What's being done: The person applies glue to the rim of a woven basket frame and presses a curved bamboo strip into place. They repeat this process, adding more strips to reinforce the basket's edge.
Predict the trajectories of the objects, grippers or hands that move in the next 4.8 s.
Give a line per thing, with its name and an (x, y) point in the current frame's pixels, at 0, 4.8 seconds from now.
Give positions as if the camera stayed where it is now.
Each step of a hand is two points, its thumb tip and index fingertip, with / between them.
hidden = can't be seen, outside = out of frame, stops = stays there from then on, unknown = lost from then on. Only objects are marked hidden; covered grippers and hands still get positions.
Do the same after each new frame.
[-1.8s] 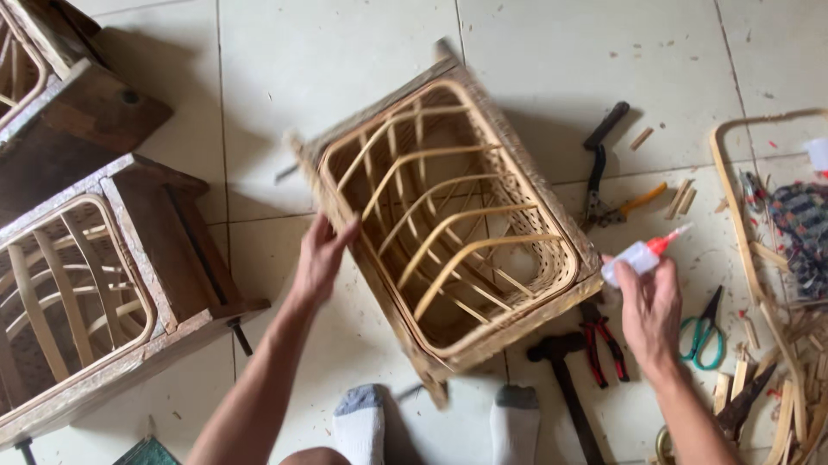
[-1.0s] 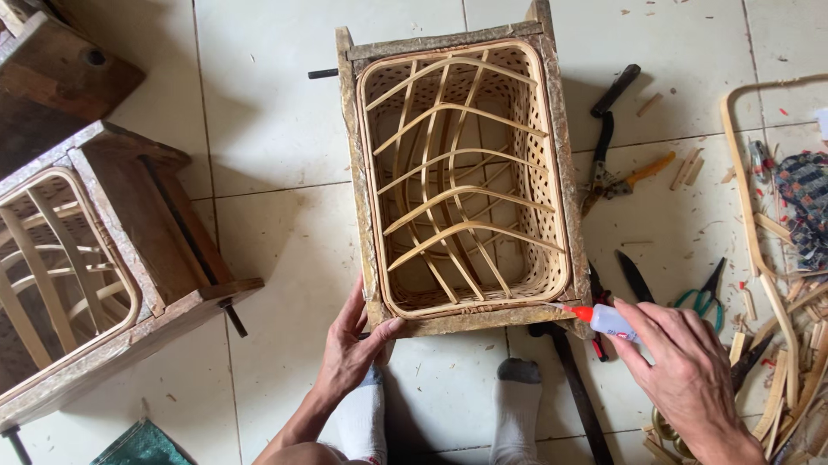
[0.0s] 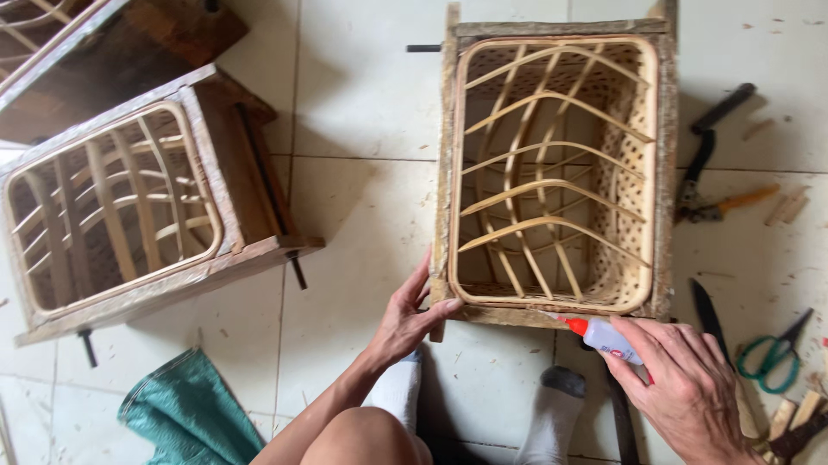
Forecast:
small glue bottle with red nozzle: (608, 338) (814, 330)
left hand: (457, 306)/(432, 246) (482, 404)/(477, 402)
right hand: (613, 356)/(621, 317) (703, 396)/(707, 382)

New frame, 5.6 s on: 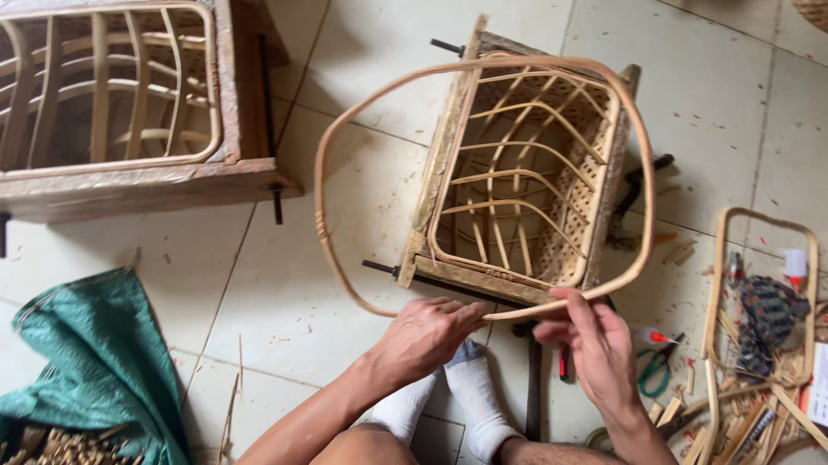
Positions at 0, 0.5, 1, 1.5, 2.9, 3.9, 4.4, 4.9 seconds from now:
rounded rattan hoop: (484, 187) (544, 143) (570, 155) (584, 150) (587, 176) (531, 173) (427, 172) (196, 316)
dark-bladed knife: (656, 362) (656, 362) (649, 348) (579, 388) (567, 388) (618, 382) (647, 379) hidden
tiny thin rattan sliver: hidden hidden hidden hidden hidden hidden (724, 316) (529, 291)
left hand: (477, 326)/(474, 312) (468, 311)/(466, 295) (496, 321)/(486, 312) (499, 330)/(497, 311) (478, 373)/(499, 336) (447, 344)/(464, 315) (397, 339)/(405, 313) (272, 374)/(240, 354)
right hand: (578, 308)/(556, 303) (751, 336)/(735, 317) (640, 360)/(652, 352) (575, 370)/(555, 352) (559, 369)/(532, 349) (613, 376)/(621, 363) (714, 323)/(705, 327) (543, 299)/(545, 291)

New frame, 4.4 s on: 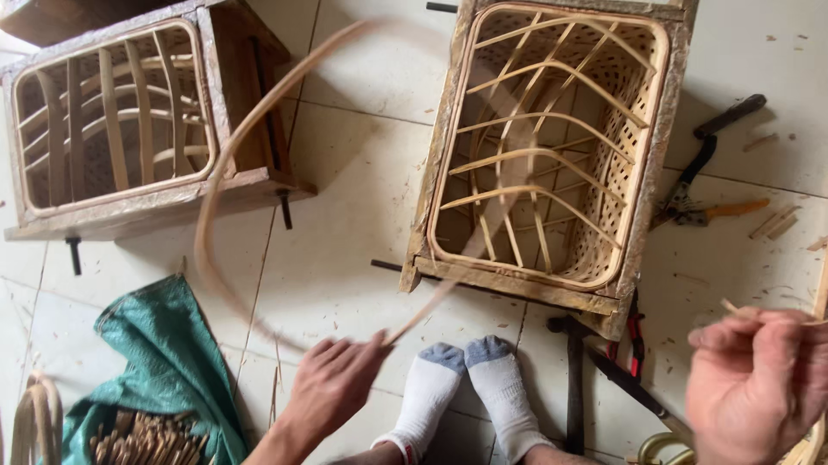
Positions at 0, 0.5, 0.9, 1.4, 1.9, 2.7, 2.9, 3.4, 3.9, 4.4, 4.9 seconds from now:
rounded rattan hoop: (362, 187) (194, 357) (200, 338) stops
tiny thin rattan sliver: (735, 309) (509, 291) (476, 272) (466, 287) (467, 294) (458, 275) (456, 275) (456, 274) (451, 276) (468, 272) (474, 269)
left hand: (374, 360)/(378, 332) (282, 394)/(249, 379) (443, 330)/(438, 297) (463, 333)/(456, 291) (455, 330)/(450, 294) (454, 331)/(447, 301) (454, 330)/(447, 300) (453, 327)/(445, 301) (453, 328)/(446, 307) (446, 320)/(443, 302) (437, 325)/(444, 294)
right hand: (722, 319)/(710, 325) (525, 298)/(527, 290) (473, 282)/(482, 274) (472, 297)/(474, 286) (471, 294)/(476, 280) (465, 296)/(468, 282) (463, 297)/(466, 283) (462, 282)/(465, 269) (459, 286)/(459, 272) (480, 286)/(479, 273) (485, 281)/(486, 269)

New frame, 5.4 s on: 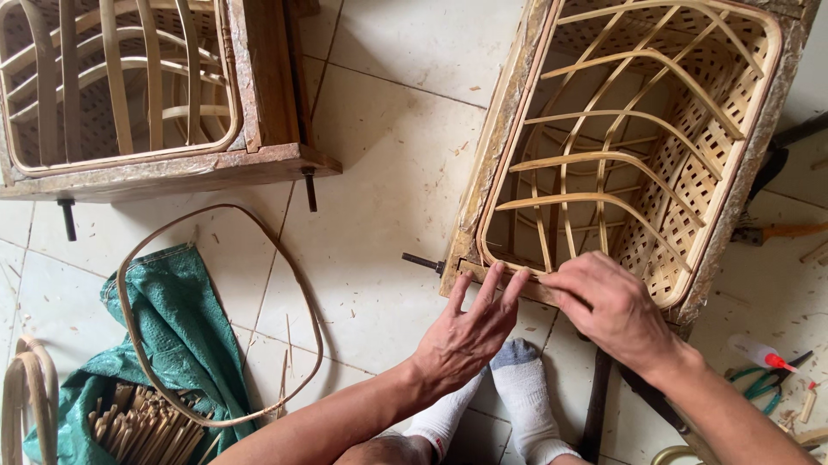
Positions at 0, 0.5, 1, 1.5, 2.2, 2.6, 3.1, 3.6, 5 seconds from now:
small glue bottle with red nozzle: (757, 351) (757, 351) (757, 351) (757, 351) (757, 351) (757, 351) (765, 346) (631, 339) (582, 316)
dark-bladed knife: (657, 403) (657, 403) (657, 403) (657, 403) (641, 408) stops
left hand: (496, 329)/(509, 294) (494, 329)/(502, 296) (496, 325)/(503, 297) (504, 316)/(500, 294) (499, 297)/(527, 292) (498, 295)/(524, 284) (484, 319)/(522, 287) (490, 325)/(527, 295) (500, 322)/(524, 296)
right hand: (548, 296)/(547, 280) (569, 296)/(559, 276) (557, 293)/(551, 273) (726, 334)/(737, 308) (656, 434)/(667, 420) (704, 413)/(740, 404) (733, 344)/(750, 352) (621, 365)/(647, 328) (587, 336)/(600, 296)

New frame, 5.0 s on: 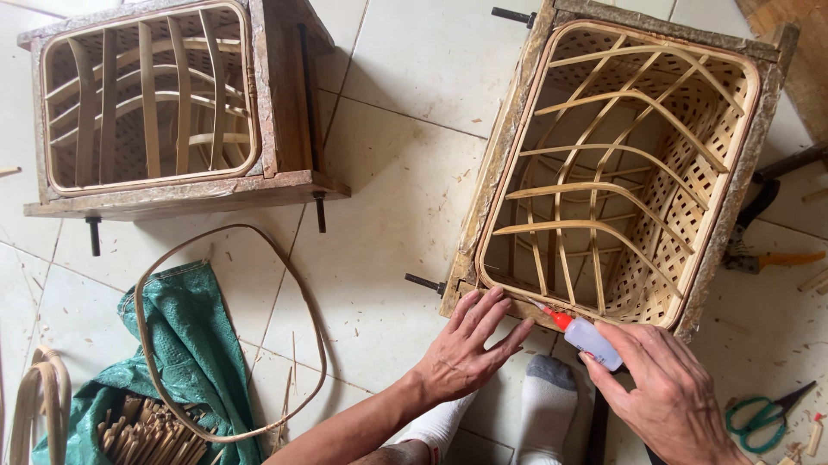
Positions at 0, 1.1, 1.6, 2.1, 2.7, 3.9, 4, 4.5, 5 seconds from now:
small glue bottle with red nozzle: (589, 341) (689, 387) (744, 336) (762, 338) stops
dark-bladed knife: (651, 446) (651, 446) (651, 446) (651, 446) (651, 446) (684, 459) (696, 453) (639, 387) (681, 412)
left hand: (507, 348)/(530, 321) (495, 330)/(528, 296) (497, 323)/(535, 291) (502, 319)/(534, 289) (513, 325)/(535, 291) (533, 337)/(543, 299) (533, 339)/(558, 309) (517, 336)/(576, 313) (532, 337)/(596, 315)
right hand: (594, 363)/(606, 322) (673, 405)/(697, 381) (727, 335)/(752, 336) (620, 347)/(620, 326) (547, 294)/(554, 297) (664, 456)/(683, 444) (660, 453)/(692, 430) (587, 381)/(601, 341) (623, 399)/(642, 361)

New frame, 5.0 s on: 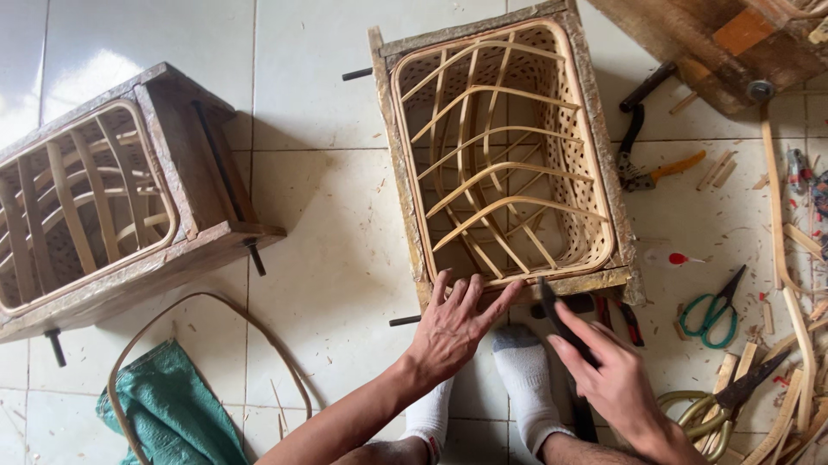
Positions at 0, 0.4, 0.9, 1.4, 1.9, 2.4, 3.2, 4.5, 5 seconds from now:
small glue bottle with red nozzle: (668, 258) (668, 258) (655, 285) (579, 313) (524, 297) (519, 300) (584, 291) (473, 315) (642, 327)
rounded rattan hoop: (211, 391) (211, 391) (211, 391) (211, 391) (211, 391) (211, 391) (211, 391) (211, 391) (193, 421)
dark-bladed knife: (567, 329) (676, 387) (642, 401) stops
left hand: (475, 319)/(515, 281) (482, 311)/(498, 273) (506, 328)/(505, 365) (481, 298)/(504, 338) (484, 293)/(506, 340) (481, 296)/(508, 341) (477, 296)/(501, 333) (290, 408)/(267, 404) (309, 407)/(305, 409)
right hand: (562, 350)/(568, 312) (656, 387)/(686, 378) (642, 290)/(670, 274) (597, 342)/(609, 305) (568, 323)/(566, 286) (570, 329)/(570, 290) (616, 318)/(626, 279) (532, 326)/(531, 284) (644, 320)/(655, 294)

